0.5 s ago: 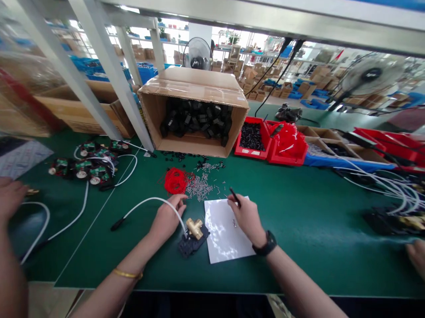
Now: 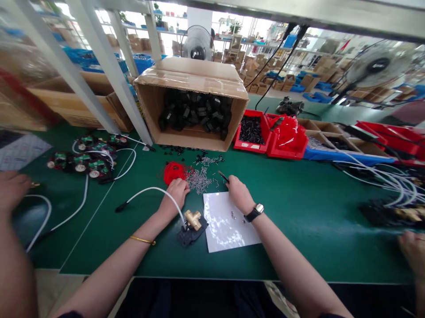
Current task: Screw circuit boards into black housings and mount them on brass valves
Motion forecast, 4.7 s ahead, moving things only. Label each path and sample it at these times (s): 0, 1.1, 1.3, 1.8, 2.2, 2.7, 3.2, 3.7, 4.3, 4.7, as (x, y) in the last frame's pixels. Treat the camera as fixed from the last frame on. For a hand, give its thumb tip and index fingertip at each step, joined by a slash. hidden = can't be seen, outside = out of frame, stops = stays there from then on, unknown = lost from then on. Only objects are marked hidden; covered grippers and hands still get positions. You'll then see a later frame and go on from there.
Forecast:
black housing with brass valve and white cable: (192, 228) (192, 227) (192, 228) (190, 230) (190, 230) (190, 230) (190, 230) (190, 230) (183, 235) (182, 236)
black tweezers: (224, 177) (216, 229) (212, 229) (218, 235) (218, 179) (214, 175) (224, 188) (219, 227) (206, 223) (205, 235)
left hand: (188, 189)/(189, 192) (178, 229)/(185, 226) (178, 231)/(185, 228) (170, 230)/(177, 218) (183, 192)/(184, 194) (165, 221)/(167, 217) (178, 254)/(180, 256) (160, 264)/(161, 264) (169, 247)/(171, 248) (175, 245)/(170, 251)
right hand: (228, 185)/(225, 185) (213, 226)/(207, 226) (213, 227)/(206, 227) (217, 228)/(210, 223) (218, 187)/(219, 187) (215, 186)/(217, 184) (215, 196)/(213, 194) (206, 233)/(204, 233) (200, 227)/(196, 230) (206, 233)/(194, 227)

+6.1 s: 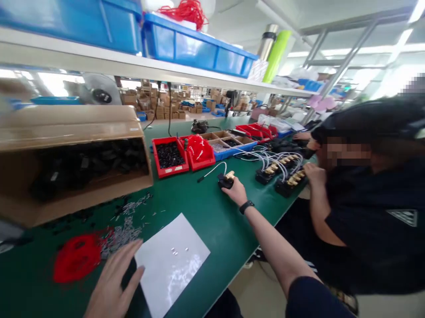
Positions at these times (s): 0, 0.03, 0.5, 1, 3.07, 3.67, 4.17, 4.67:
black housing with brass valve and white cable: (226, 181) (227, 182) (236, 188) (257, 178) stops
left hand: (143, 266)/(145, 242) (142, 275)/(145, 248) unknown
right hand: (224, 188)/(230, 181) (226, 189)/(232, 181) (236, 193)/(243, 186) (231, 198)/(233, 200) unknown

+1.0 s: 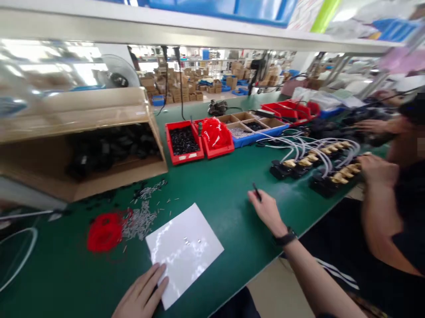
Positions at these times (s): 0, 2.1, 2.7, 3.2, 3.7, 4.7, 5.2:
black tweezers: (257, 193) hidden hidden hidden hidden (216, 236) (221, 232)
white sheet of round silver stickers: hidden hidden hidden hidden outside (177, 287) (181, 272)
left hand: (152, 298)/(168, 280) (123, 227)/(124, 213) unknown

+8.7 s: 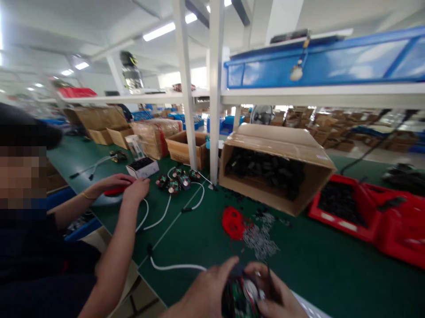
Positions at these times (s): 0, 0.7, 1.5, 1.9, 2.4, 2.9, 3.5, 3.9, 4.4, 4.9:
black tweezers: (270, 281) (307, 316) (294, 280) (292, 284) (293, 283) (294, 283) (293, 284) (295, 286) (281, 276) (273, 268)
black housing with circuit board and white cable: (240, 296) (237, 273) (253, 296) (252, 291) (252, 290) (251, 289) (250, 290) (244, 272) (240, 261) (239, 261)
left hand: outside/(234, 253) (247, 293)/(237, 255) outside/(264, 295) (260, 314)/(265, 272) (259, 311)/(263, 267) (258, 309)/(263, 276) (259, 309)/(262, 266) (251, 290)/(250, 261) (248, 281)/(235, 247) (248, 281)/(235, 242)
right hand: (255, 290)/(242, 268) (295, 312)/(289, 291) (291, 266)/(280, 274) (277, 268)/(276, 272) (275, 268)/(275, 274) (275, 266)/(276, 275) (274, 268)/(274, 275) (275, 269)/(278, 274) (278, 271)/(278, 276) (265, 262)/(268, 267)

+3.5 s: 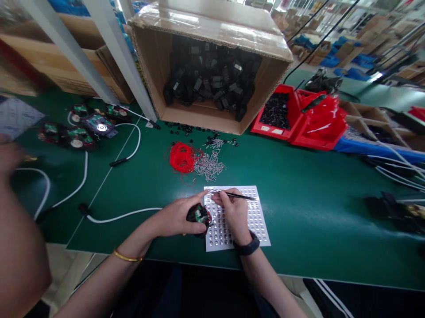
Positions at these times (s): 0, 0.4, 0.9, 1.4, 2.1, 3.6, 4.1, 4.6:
black tweezers: (234, 195) (236, 196) (224, 201) (217, 198) (215, 197) hidden hidden hidden
black housing with circuit board and white cable: (199, 217) (189, 211) (187, 198) (187, 198) (187, 197) hidden hidden (188, 199)
black plastic cover: hidden hidden hidden hidden hidden (222, 98) (252, 158) (254, 178)
left hand: (206, 230)/(209, 193) (195, 226)/(197, 196) (196, 212)/(181, 188) (196, 211)/(180, 184) (195, 210)/(179, 184) unknown
right hand: (220, 190)/(220, 193) (221, 191)/(224, 192) (222, 200)/(222, 201) (210, 196)/(213, 197) (204, 195)/(209, 195) (218, 102)/(224, 100) (251, 163)/(249, 144) (252, 168)/(246, 167)

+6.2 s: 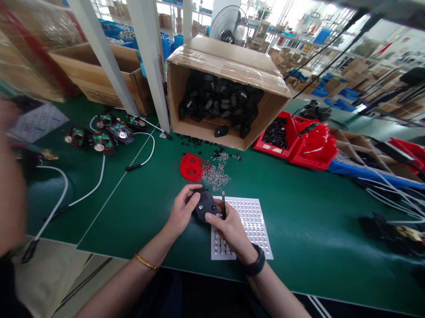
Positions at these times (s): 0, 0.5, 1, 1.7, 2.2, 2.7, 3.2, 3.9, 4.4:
black tweezers: (223, 206) (224, 213) (228, 211) (251, 220) (242, 223) (247, 222) (246, 213) (255, 197) hidden
black housing with circuit board and white cable: (204, 208) (207, 208) (206, 212) (209, 207) (210, 207) (209, 207) (209, 207) (209, 204) (220, 214)
black plastic cover: (207, 207) (208, 206) (220, 215) (244, 201) (244, 201) (244, 201) (244, 201) (239, 208) (240, 207)
left hand: (200, 193)/(202, 188) (212, 223)/(206, 191) (216, 224)/(211, 197) (217, 219)/(208, 194) (217, 219)/(209, 195) (217, 219)/(206, 195) (217, 220)/(206, 195) (218, 219)/(206, 192) (224, 227)/(220, 198)
right hand: (206, 215)/(209, 202) (206, 219)/(214, 205) (219, 223)/(221, 197) (239, 214)/(233, 212) (227, 219)/(227, 219) (225, 214)/(225, 216) (226, 211)/(226, 213) (258, 199)/(256, 196) (246, 206)/(237, 196)

